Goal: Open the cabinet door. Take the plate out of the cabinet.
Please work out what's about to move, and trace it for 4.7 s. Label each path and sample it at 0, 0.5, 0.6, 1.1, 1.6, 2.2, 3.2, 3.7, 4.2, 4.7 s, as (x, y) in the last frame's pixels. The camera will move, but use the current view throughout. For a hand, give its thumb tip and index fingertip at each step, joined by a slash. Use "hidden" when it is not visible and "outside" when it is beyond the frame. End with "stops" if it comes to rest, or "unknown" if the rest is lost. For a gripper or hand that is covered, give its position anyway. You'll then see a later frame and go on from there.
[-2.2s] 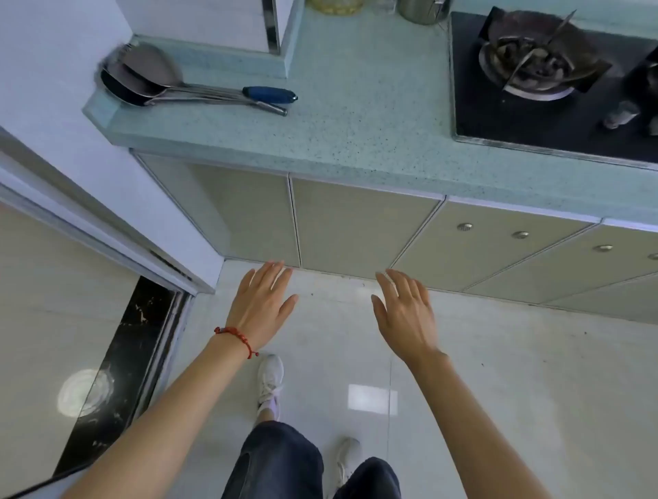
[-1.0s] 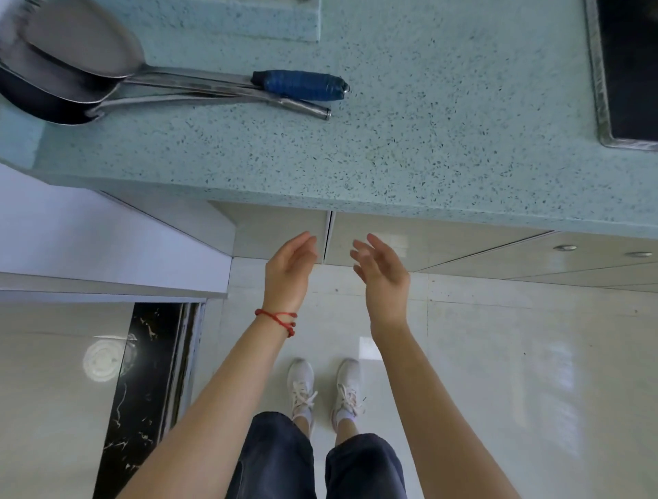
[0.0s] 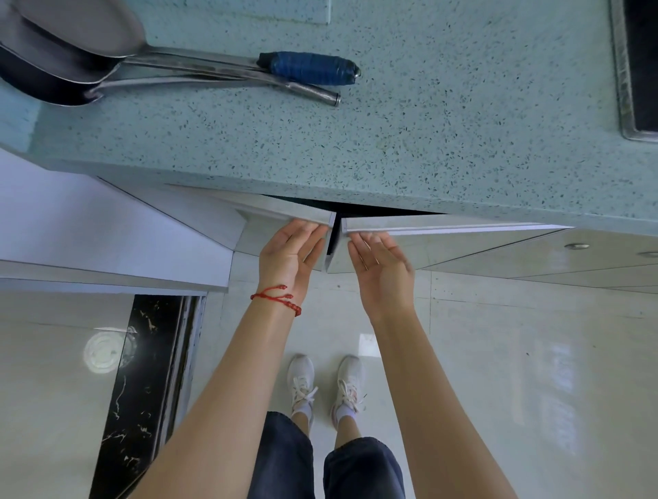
cabinet door with white edging: (259, 226) (242, 238) (239, 241) (216, 252) (200, 256) (199, 262) (182, 257) (260, 263) stops
cabinet door with white edging: (430, 243) (440, 261) (442, 265) (451, 288) (460, 312) (473, 325) (494, 333) (464, 286) stops
left hand: (315, 224)/(311, 221) (291, 269)/(292, 273) (285, 280)/(284, 283) (239, 339)/(236, 342) (192, 384)/(186, 398) (158, 412)/(156, 429) (102, 440)/(102, 455) (241, 467)/(231, 428) (273, 384)/(270, 342) (312, 306)/(306, 288)
right hand: (364, 239)/(371, 232) (371, 280)/(376, 292) (374, 294)/(382, 307) (409, 361)/(418, 378) (465, 423)/(470, 442) (499, 448)/(501, 463) outside/(566, 491) (448, 484)/(463, 443) (385, 387)/(398, 355) (388, 311)/(398, 292)

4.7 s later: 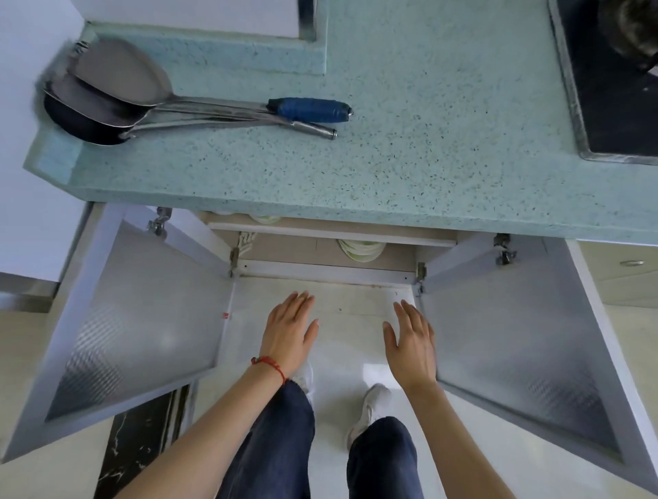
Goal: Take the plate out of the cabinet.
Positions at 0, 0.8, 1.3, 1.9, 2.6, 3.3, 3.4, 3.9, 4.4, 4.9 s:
blue and white floral plate: (366, 245) (366, 245) (366, 245) (365, 237) (365, 240) (364, 251) (364, 251) (366, 260) (367, 265) (365, 278)
left hand: (316, 319)/(310, 303) (345, 275)/(338, 257) (346, 256)/(339, 242) (352, 233)/(344, 222) (354, 235)/(347, 224) (351, 246)/(346, 237) (349, 245)/(344, 237) (345, 244)/(341, 238) (345, 249)/(344, 244) (339, 272)/(336, 267)
right hand: (388, 322)/(396, 305) (380, 275)/(388, 262) (378, 254)/(384, 246) (378, 236)/(386, 230) (379, 240)/(383, 231) (378, 250)/(380, 243) (378, 251)/(379, 245) (384, 255)/(389, 244) (387, 261)/(388, 256) (383, 280)/(385, 274)

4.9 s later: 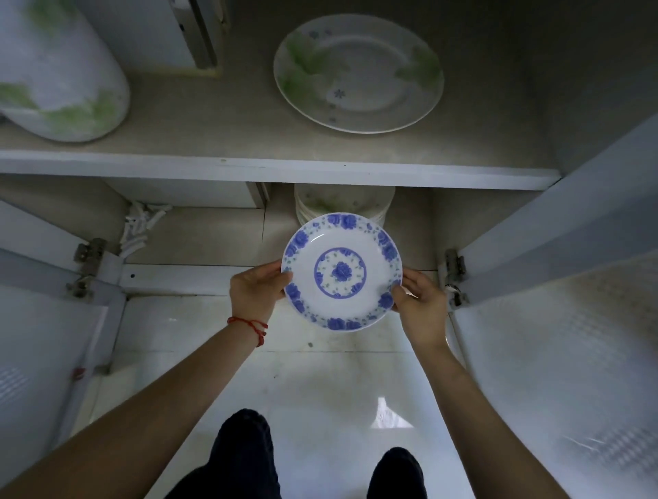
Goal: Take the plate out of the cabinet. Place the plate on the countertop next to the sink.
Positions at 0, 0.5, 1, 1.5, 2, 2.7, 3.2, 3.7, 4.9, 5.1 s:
blue and white floral plate: (341, 272) (348, 322) hidden hidden hidden hidden hidden hidden hidden hidden
left hand: (291, 272)/(287, 262) (264, 328)/(257, 306) (160, 438)/(158, 340) unknown
right hand: (387, 282)/(390, 268) (423, 346)/(423, 317) outside unknown

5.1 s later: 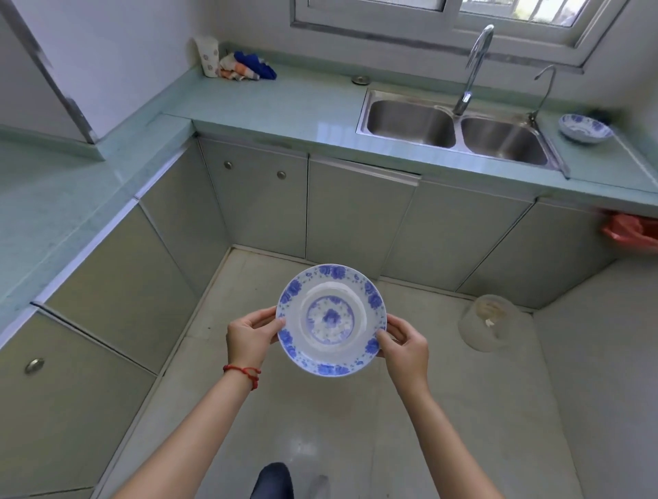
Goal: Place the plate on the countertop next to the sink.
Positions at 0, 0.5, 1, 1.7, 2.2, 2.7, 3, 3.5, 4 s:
blue and white floral plate: (331, 320) (327, 220) (318, 155) (323, 115) (312, 105) (311, 107) (311, 106) (312, 100) (311, 99)
left hand: (285, 319)/(280, 308) (293, 220)/(290, 212) (289, 156)/(286, 151) (300, 115)/(295, 114) (291, 104)/(287, 104) (291, 106)/(287, 106) (292, 105)/(288, 105) (293, 98)/(289, 98) (294, 97)/(289, 97)
right hand: (378, 333)/(377, 316) (363, 229)/(362, 216) (347, 162)/(347, 150) (346, 116)/(346, 113) (333, 107)/(334, 105) (332, 107)/(332, 106) (333, 107)/(332, 106) (332, 102)/(332, 101) (332, 99)/(335, 100)

